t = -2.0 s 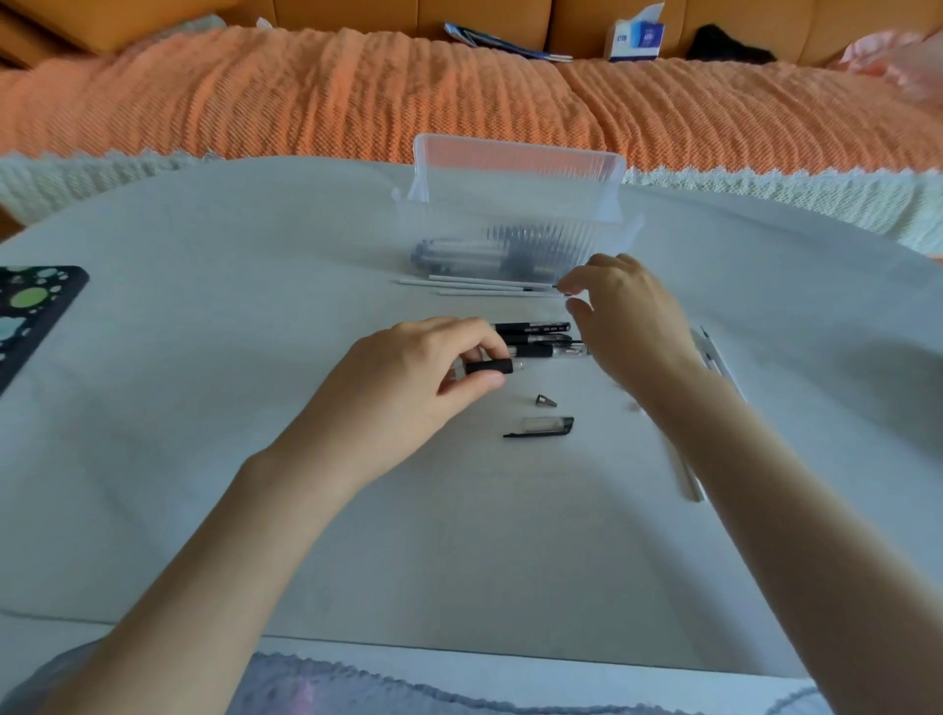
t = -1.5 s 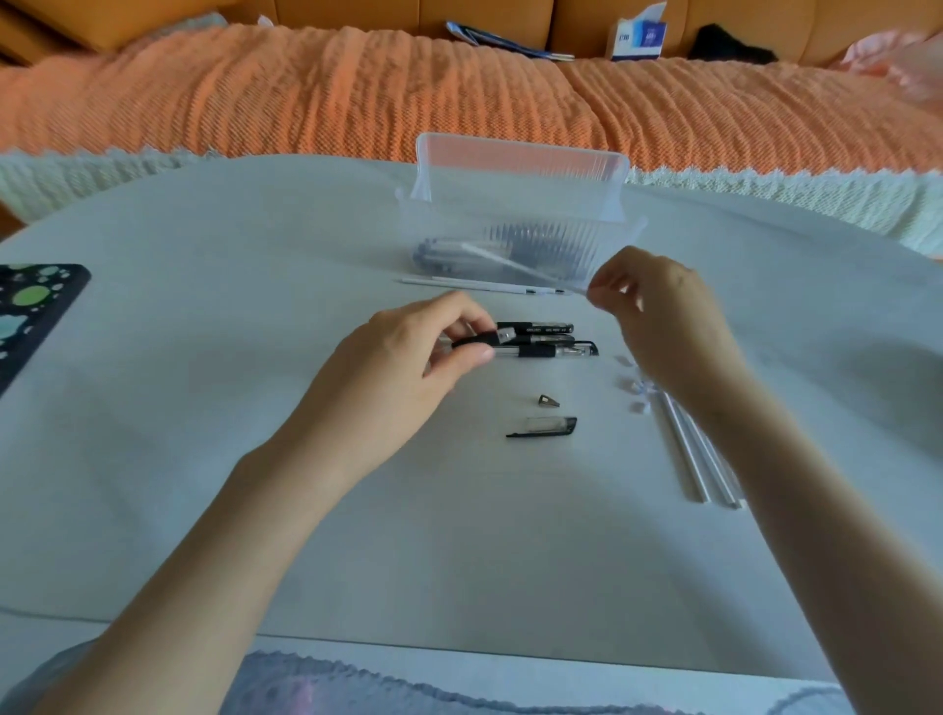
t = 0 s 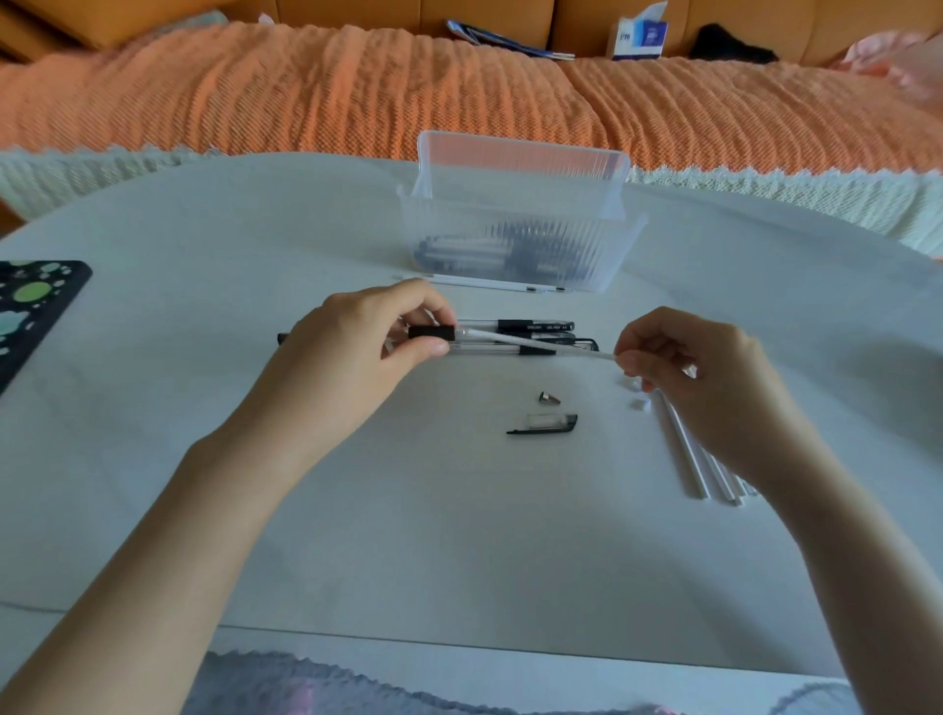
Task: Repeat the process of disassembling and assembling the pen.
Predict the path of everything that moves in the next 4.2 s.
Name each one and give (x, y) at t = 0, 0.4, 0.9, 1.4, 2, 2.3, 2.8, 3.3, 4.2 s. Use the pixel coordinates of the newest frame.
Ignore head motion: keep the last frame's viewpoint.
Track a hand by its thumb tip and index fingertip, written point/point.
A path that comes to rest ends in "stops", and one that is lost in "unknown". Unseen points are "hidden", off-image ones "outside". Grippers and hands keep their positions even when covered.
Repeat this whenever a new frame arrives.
clear pen with black grip: (404, 333) (444, 376) (453, 390) (452, 395) (426, 382) (429, 387) (430, 387) stops
white ink refill: (539, 345) (511, 378) (482, 389) hidden hidden hidden hidden hidden hidden
small metal pen tip: (550, 398) (550, 398) (550, 398) (550, 398) (550, 398) (550, 398) (550, 398) (546, 391) (544, 378)
left hand: (448, 345)/(452, 331) (494, 388)/(498, 373) (505, 401)/(514, 375) (522, 403)/(511, 388) (492, 383)/(481, 372) (494, 390)/(481, 383) (486, 387)/(490, 382) (484, 392)/(495, 384) (494, 394)/(499, 388)
right hand: (623, 362)/(620, 366) (562, 385)/(548, 374) (541, 390)/(538, 396) (521, 389)/(520, 411) (641, 379)/(643, 374) (643, 389)/(634, 385) (600, 381)/(589, 375) (544, 387)/(546, 391) (541, 379)/(543, 378)

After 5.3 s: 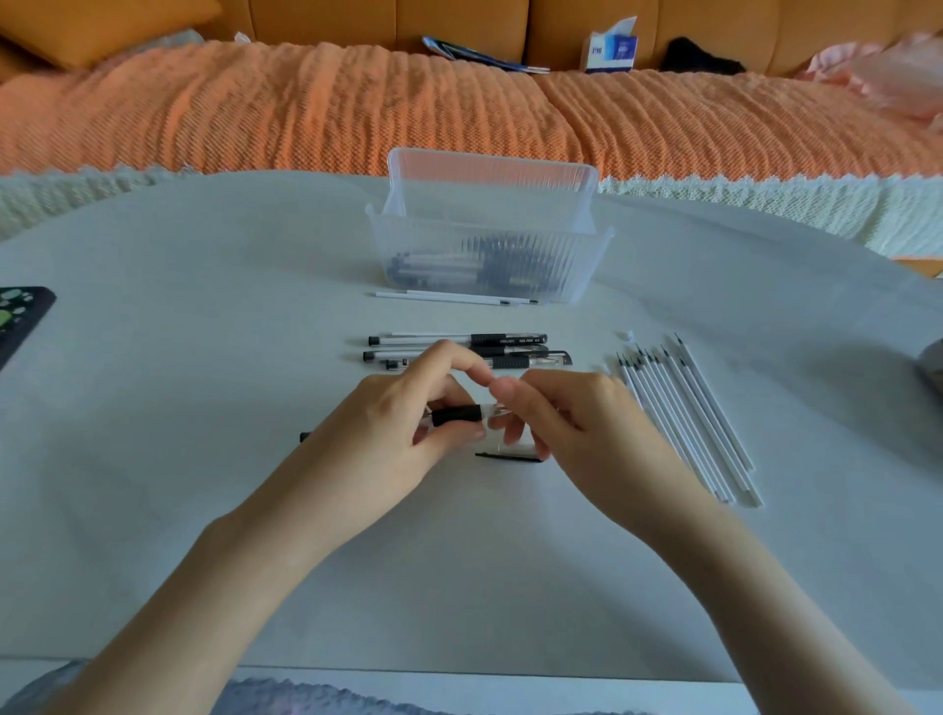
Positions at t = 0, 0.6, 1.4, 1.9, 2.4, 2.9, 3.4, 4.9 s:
clear pen with black grip: (427, 417) (426, 424) (432, 404) (411, 390) (411, 394) (426, 404) (427, 398) hidden
small metal pen tip: (500, 411) (491, 421) (521, 391) (503, 378) (503, 391) hidden hidden hidden
clear pen cap with black clip: (513, 453) (513, 453) (513, 453) (508, 430) (536, 395) (523, 399) (509, 391) hidden
clear pen with black grip: (483, 363) (483, 363) (483, 363) (483, 363) (483, 363) (483, 363) (483, 363) (462, 392)
clear pen cap with black clip: (551, 358) (551, 358) (551, 358) (551, 358) hidden hidden hidden (543, 384)
left hand: (488, 430)/(489, 384) (492, 437)/(477, 414) (486, 417)/(484, 401) (469, 399)/(456, 370) (466, 404)/(460, 382) (468, 420)/(476, 412) (473, 408)/(471, 403) (496, 192)/(497, 209)
right hand: (492, 380)/(499, 436) (486, 418)/(500, 416) (517, 383)/(519, 399) (500, 440)/(511, 426) (527, 406)/(531, 391) (509, 413)/(513, 399) (503, 384)/(501, 378) (535, 378)/(527, 380)

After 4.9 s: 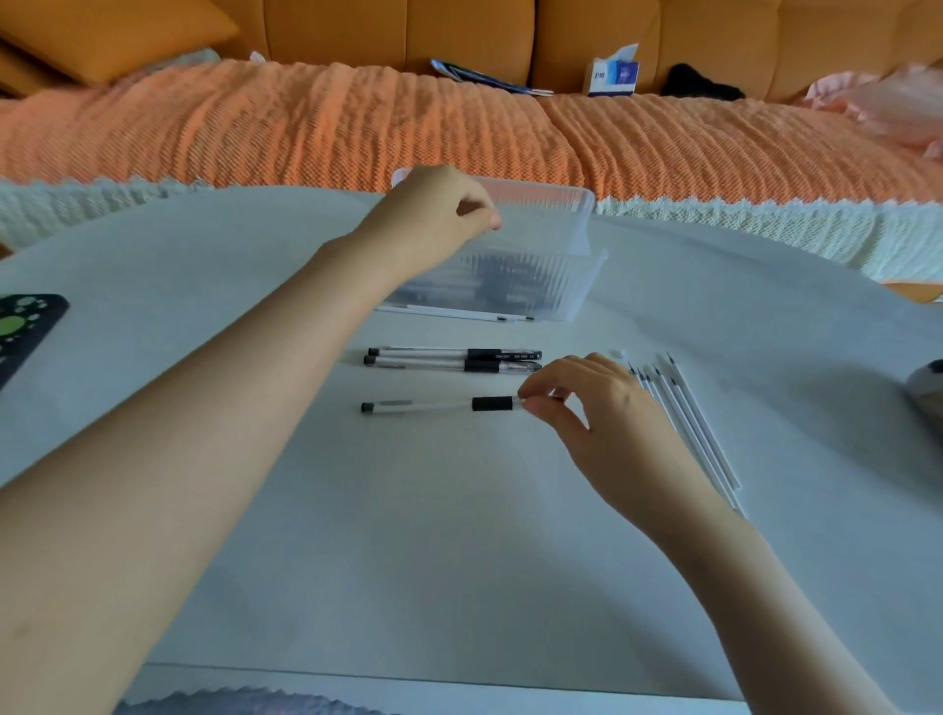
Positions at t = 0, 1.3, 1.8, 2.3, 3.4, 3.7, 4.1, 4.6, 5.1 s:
clear pen with black grip: (457, 405) (455, 421) (411, 397) (430, 409) (442, 416) (438, 410) (413, 395) (411, 402) (443, 405)
clear pen cap with black clip: (535, 400) (518, 411) (512, 436) stops
small metal pen tip: hidden hidden (471, 386) (498, 415) (511, 411) (515, 405) (543, 386) (504, 440) (506, 444)
white ink refill: hidden hidden hidden hidden hidden hidden (477, 382) (482, 377) (510, 380)
left hand: (494, 214)/(495, 229) (516, 407)/(495, 416) (456, 404)/(440, 379) (484, 425)/(477, 408) (497, 426)/(484, 400) (482, 406)/(466, 416) (450, 386)/(438, 393) (459, 388)/(447, 389) (488, 401)/(478, 398)
right hand: (528, 394)/(520, 396) (515, 408)/(508, 421) (510, 437)/(511, 433) (496, 414)/(490, 423) (506, 420)/(506, 411) (509, 414)/(509, 407) (539, 390)/(540, 392) (490, 445)/(496, 434) (528, 365)/(520, 377)

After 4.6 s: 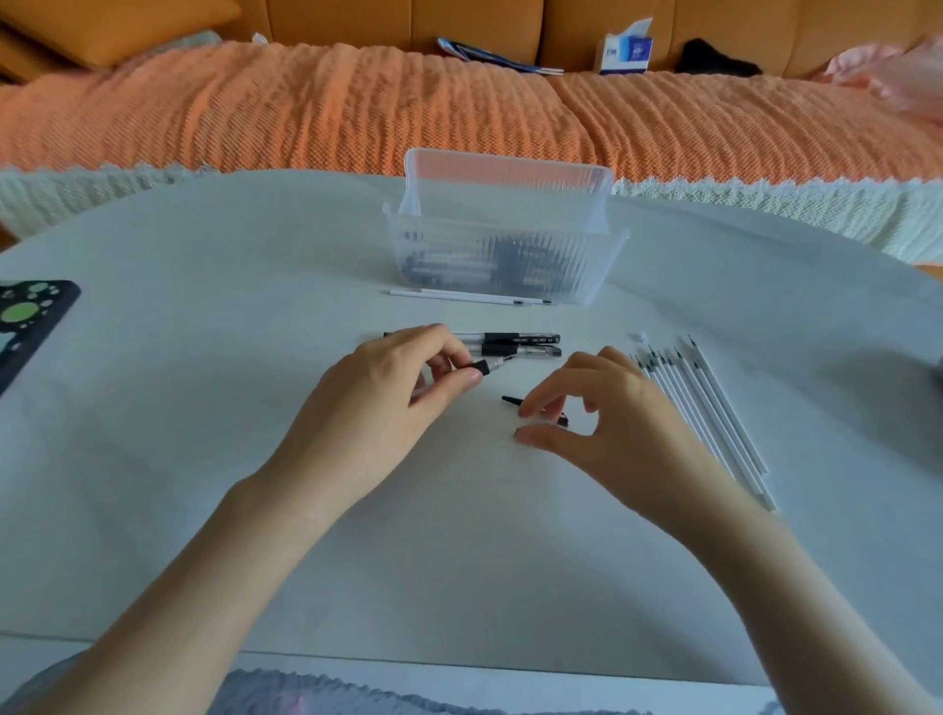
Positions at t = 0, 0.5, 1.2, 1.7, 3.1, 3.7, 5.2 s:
clear pen with black grip: (430, 386) (463, 389) (458, 402) (456, 394) (422, 366) (422, 363) (431, 377)
white ink refill: (502, 360) (532, 363) (705, 415) hidden hidden hidden hidden
white ink refill: (457, 296) (457, 296) (457, 296) (462, 300) (545, 328) (561, 328) (503, 364)
left hand: (480, 371)/(466, 373) (510, 384)/(499, 381) (508, 403)/(496, 404) (506, 394)/(492, 394) (463, 363)/(453, 362) (458, 361)/(449, 358) (477, 375)/(464, 367)
right hand: (511, 430)/(517, 418) (550, 347)/(542, 360) (669, 333)/(671, 355) (569, 305)/(547, 296) (657, 288)/(629, 298) (665, 291)/(641, 303) (553, 351)/(533, 345)

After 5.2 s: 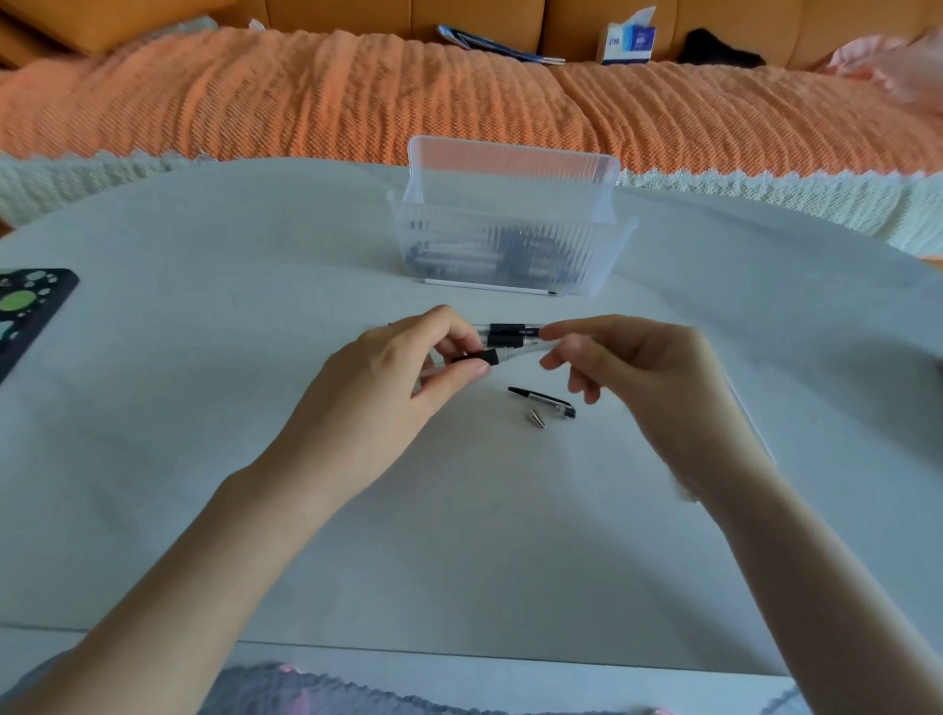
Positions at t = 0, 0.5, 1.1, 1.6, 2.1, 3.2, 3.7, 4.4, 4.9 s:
clear pen with black grip: (439, 367) (443, 371) (441, 384) (419, 381) (425, 386) (436, 394) (442, 396) stops
small metal pen tip: (535, 419) (535, 419) (535, 419) (535, 419) (535, 419) (536, 386) (512, 389) (521, 392) (512, 389)
white ink refill: (516, 352) (483, 363) hidden hidden hidden hidden hidden hidden hidden
left hand: (486, 364)/(472, 357) (493, 372)/(483, 361) (516, 380)/(502, 375) (487, 368)/(483, 377) (498, 380)/(494, 378) (498, 397)/(496, 386) (505, 402)/(503, 388) (515, 403)/(501, 375) (511, 406)/(500, 381)
right hand: (562, 341)/(542, 335) (548, 353)/(540, 358) (521, 372)/(520, 381) (610, 355)/(612, 357) (600, 374)/(593, 363) (537, 393)/(540, 382) (512, 388)/(514, 387) (517, 366)/(519, 411) (509, 382)/(512, 394)

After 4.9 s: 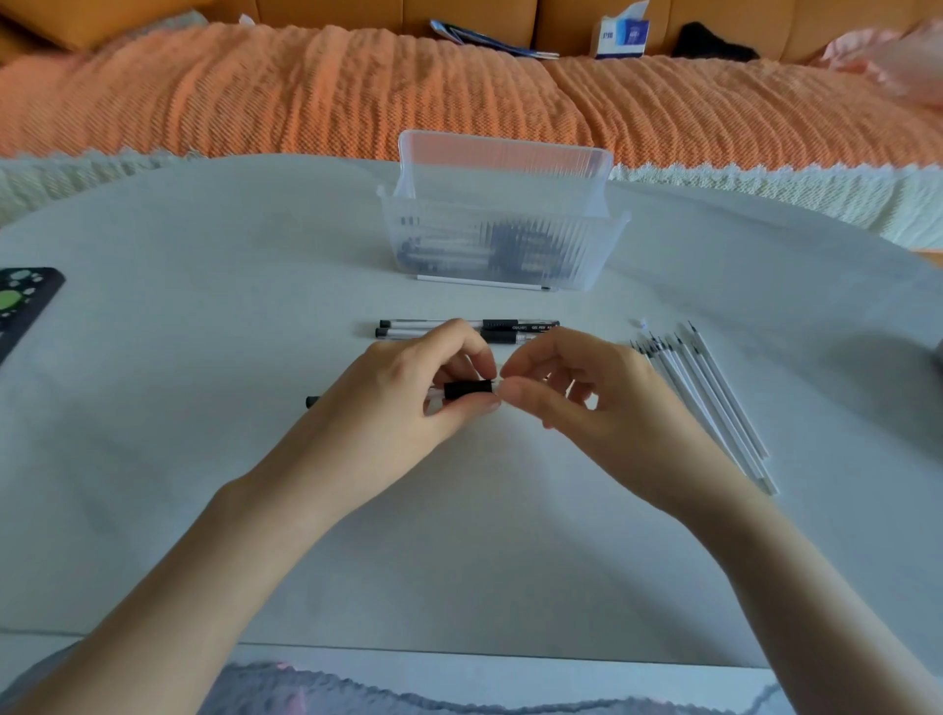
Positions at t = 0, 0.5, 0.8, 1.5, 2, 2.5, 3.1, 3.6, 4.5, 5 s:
clear pen with black grip: (435, 392) (438, 394) (439, 391) (428, 368) (419, 365) (438, 379) (428, 349) (407, 326) (493, 176) hidden
clear pen cap with black clip: hidden hidden hidden (530, 385) (534, 367) (522, 376) (500, 341) (481, 315) (550, 178) hidden
small metal pen tip: (504, 385) (508, 391) (507, 387) (515, 361) (508, 362) hidden hidden hidden hidden hidden
clear pen with black grip: (480, 336) (480, 336) (480, 336) (480, 336) (480, 336) (480, 336) (478, 336) (476, 336) (473, 384) (486, 361)
clear pen with black grip: (470, 324) (470, 324) (470, 324) (470, 324) (470, 324) (470, 324) (470, 324) (486, 313) (483, 299) (483, 299)
left hand: (503, 402)/(492, 377) (507, 404)/(496, 382) (507, 404)/(497, 381) (472, 376)/(470, 360) (461, 374)/(462, 358) (480, 384)/(483, 371) (457, 351)/(461, 340) (433, 327)/(434, 316) (498, 169)/(517, 164) (480, 211)/(500, 209)
right hand: (500, 378)/(504, 389) (498, 392)/(504, 398) (498, 385)/(504, 388) (528, 391)/(532, 378) (553, 361)/(537, 364) (533, 371)/(519, 374) (536, 335)/(517, 326) (537, 378)/(535, 352) (516, 387)/(524, 379) (534, 358)/(538, 361)

